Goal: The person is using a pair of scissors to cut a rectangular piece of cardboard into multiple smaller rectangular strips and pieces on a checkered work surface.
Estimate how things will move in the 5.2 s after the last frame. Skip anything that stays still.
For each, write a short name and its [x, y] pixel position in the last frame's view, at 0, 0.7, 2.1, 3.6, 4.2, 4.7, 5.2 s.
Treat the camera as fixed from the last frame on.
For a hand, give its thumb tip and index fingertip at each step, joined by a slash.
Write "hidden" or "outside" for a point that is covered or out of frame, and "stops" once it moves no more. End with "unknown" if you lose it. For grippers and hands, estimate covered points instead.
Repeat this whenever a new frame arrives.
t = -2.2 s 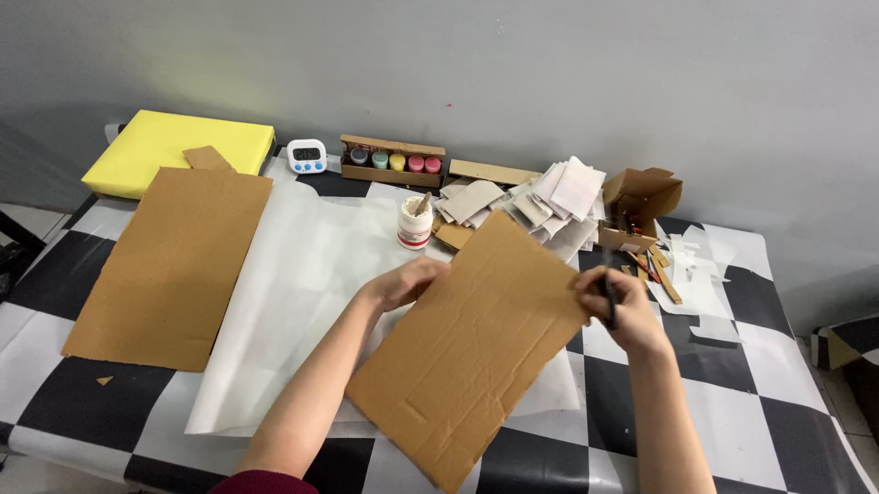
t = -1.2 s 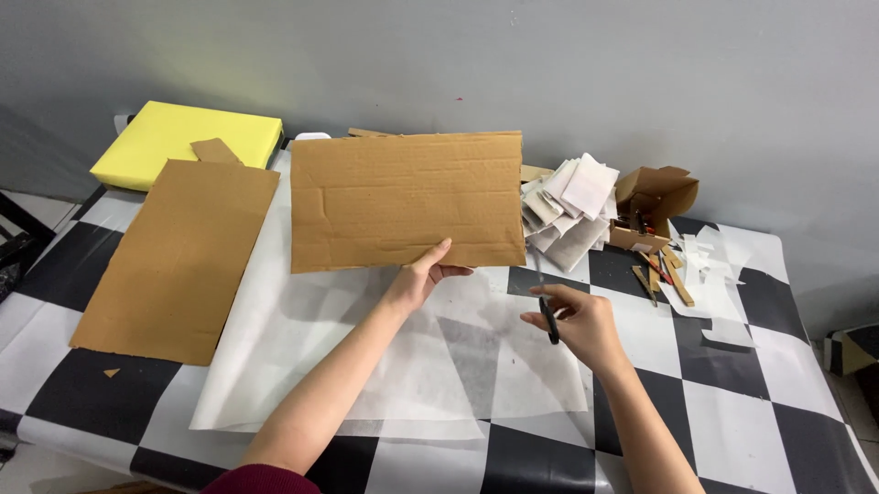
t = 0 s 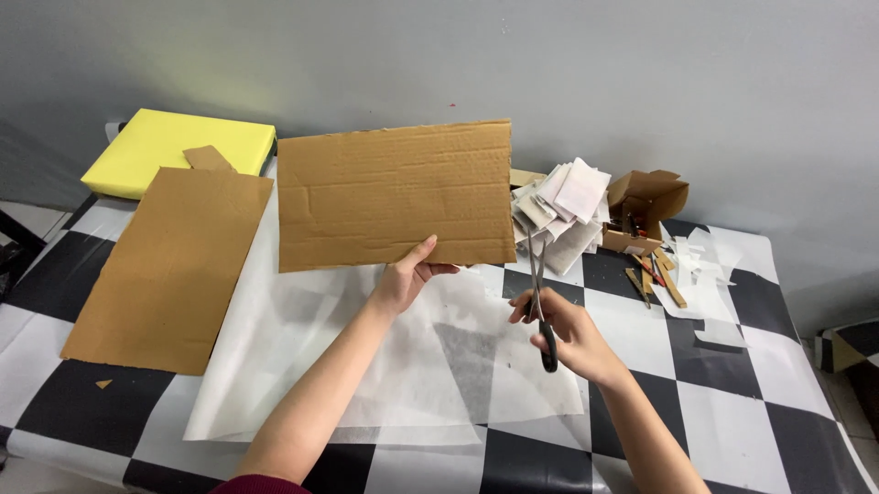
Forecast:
creased brown cardboard sheet: [397, 195] [410, 205] [428, 216] [435, 229] stops
black-handled scissors: [538, 305] [529, 321] [540, 305] [503, 326] stops
left hand: [436, 236]/[441, 219] [451, 246]/[455, 228] [467, 264]/[473, 243] [478, 277]/[488, 290] stops
right hand: [524, 337]/[516, 306] [509, 338]/[510, 328] [521, 325]/[518, 315] [498, 352]/[486, 334] stops

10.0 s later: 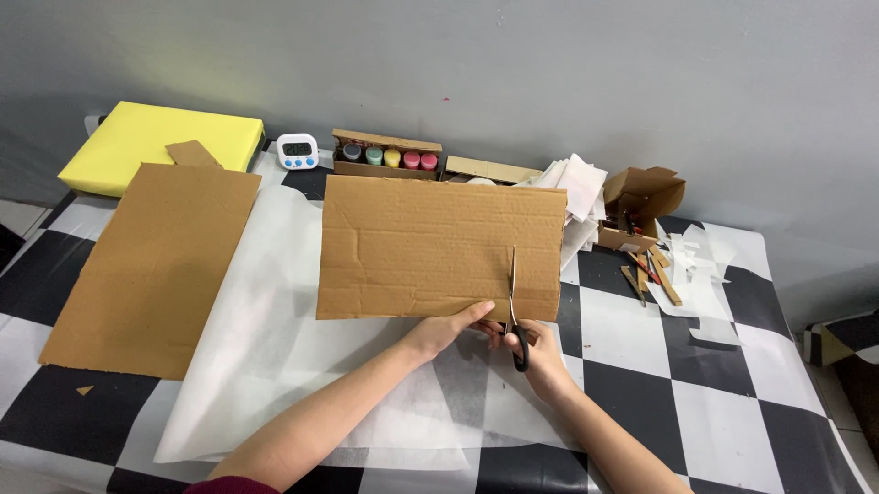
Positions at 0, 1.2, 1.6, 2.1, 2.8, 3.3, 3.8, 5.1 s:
left hand: [497, 303]/[505, 324] [503, 310]/[506, 324] [508, 312]/[511, 328] [506, 305]/[512, 315] [490, 313]/[497, 299] [483, 301]/[490, 285] [479, 292]/[491, 291] [496, 296]/[496, 288]
right hand: [486, 328]/[497, 338] [502, 321]/[519, 344] [516, 330]/[530, 340] [491, 312]/[496, 329] [497, 334]/[486, 326] [498, 330]/[510, 324] [507, 333]/[505, 315] [498, 325]/[498, 329]

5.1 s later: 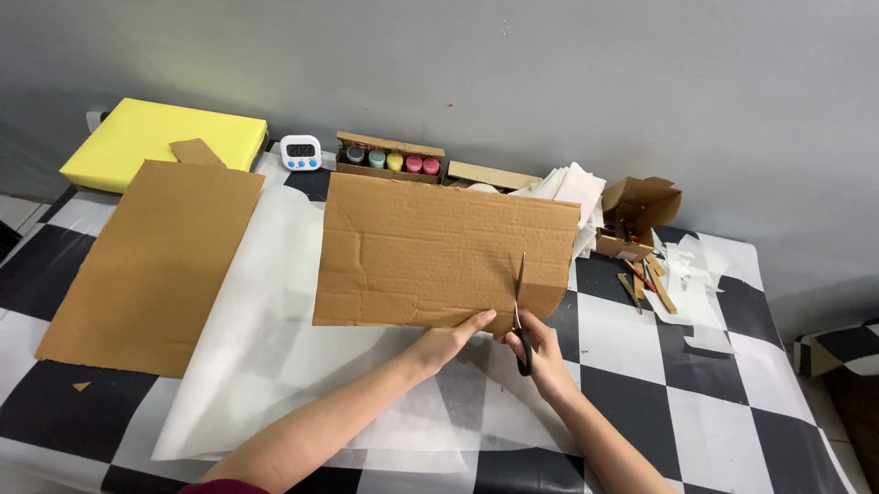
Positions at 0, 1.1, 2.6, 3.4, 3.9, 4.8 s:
creased brown cardboard sheet: [444, 257] [444, 261] [453, 272] [459, 275] [458, 279] [462, 287]
black-handled scissors: [518, 318] [516, 315] [532, 309] [538, 313] [539, 310] [547, 308]
left hand: [497, 299]/[497, 291] [506, 305]/[501, 300] [516, 326]/[522, 318] [498, 315]/[516, 310] [513, 332]/[520, 321] [481, 314]/[509, 319]
right hand: [499, 327]/[499, 331] [502, 335]/[498, 330] [507, 321]/[514, 334] [510, 337]/[529, 342] [518, 331]/[537, 338] [525, 326]/[545, 335]

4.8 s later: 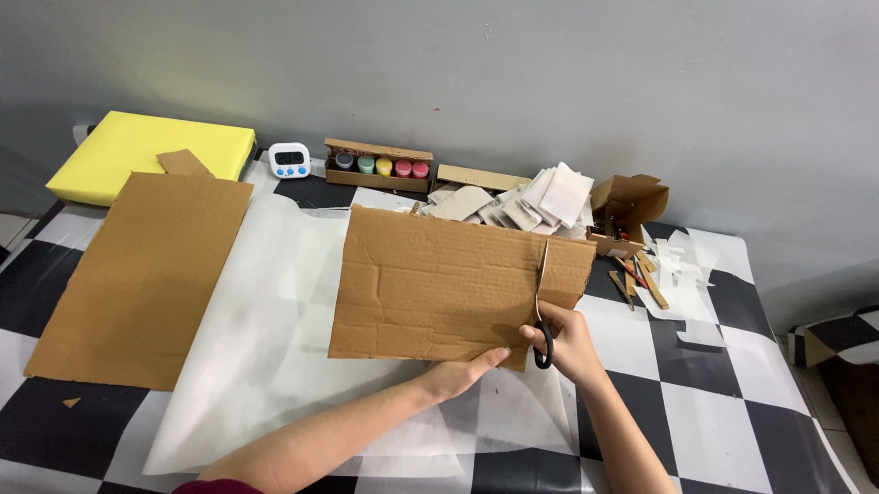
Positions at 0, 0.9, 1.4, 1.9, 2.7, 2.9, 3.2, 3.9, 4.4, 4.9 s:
creased brown cardboard sheet: [455, 291] [452, 294] [456, 296] [452, 297] [461, 298] [431, 276] [447, 274] [444, 223] [486, 234] [436, 199]
black-handled scissors: [538, 309] [536, 306] [546, 302] [559, 300] [584, 290] [586, 287] [555, 293] [580, 283] [571, 287] [526, 316]
small rectangular cardboard strip: hidden hidden hidden [587, 280] [555, 321] stops
left hand: [474, 317]/[502, 321] [503, 354]/[517, 335] [509, 359]/[522, 342] [513, 362]/[524, 346] [515, 372]/[521, 359] [497, 339]/[502, 325] [541, 332]/[507, 337] [449, 277]/[454, 277] [460, 284]/[461, 291] [424, 253]/[428, 256]
right hand: [517, 328]/[537, 337] [515, 318]/[554, 335] [526, 314]/[558, 333] [541, 316]/[549, 327] [561, 301]/[561, 310] [547, 305]/[554, 290] [523, 313]/[533, 302] [548, 298]/[557, 275] [541, 304]/[553, 286] [506, 339]/[504, 308]

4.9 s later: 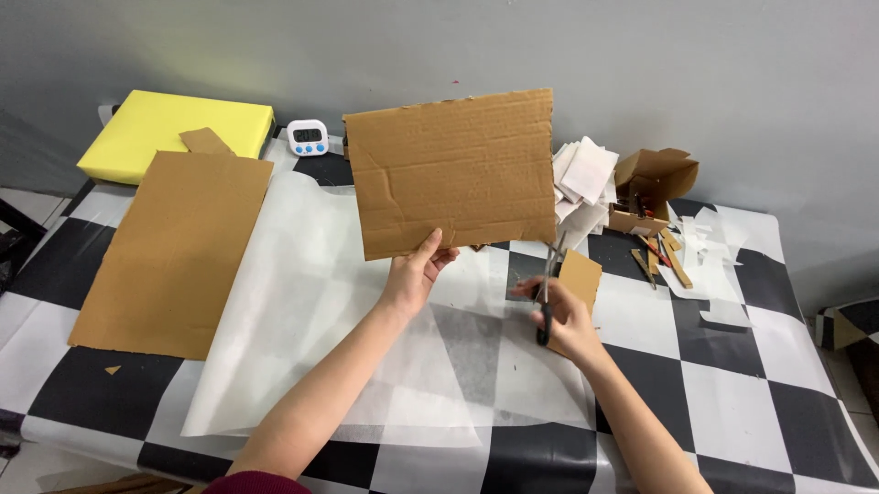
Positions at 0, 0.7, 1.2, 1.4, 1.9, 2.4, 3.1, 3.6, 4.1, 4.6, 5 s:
creased brown cardboard sheet: [455, 173] [485, 195] [486, 197] [486, 197] [486, 198] [487, 199] [485, 200] [482, 200] [490, 210] [486, 208] [492, 212]
black-handled scissors: [545, 292] [521, 300] [522, 299] [522, 299] [523, 300] [522, 300] [523, 299] [521, 298] [527, 300] stops
left hand: [442, 229]/[447, 232] [464, 255]/[464, 249] [465, 256]/[466, 249] [466, 257]/[465, 248] [466, 257]/[466, 247] [466, 256]/[466, 246] [467, 257]/[469, 249] [465, 257]/[468, 255] [473, 264]/[476, 267] [472, 262]/[476, 265] [478, 264]/[481, 271]
right hand: [524, 315]/[522, 284] [509, 321]/[501, 299] [510, 320]/[501, 301] [510, 319]/[501, 300] [512, 319]/[502, 301] [511, 322]/[503, 304] [508, 323]/[503, 307] [505, 319]/[503, 311] [510, 315]/[503, 310] [507, 313]/[503, 310] [514, 316]/[504, 299]

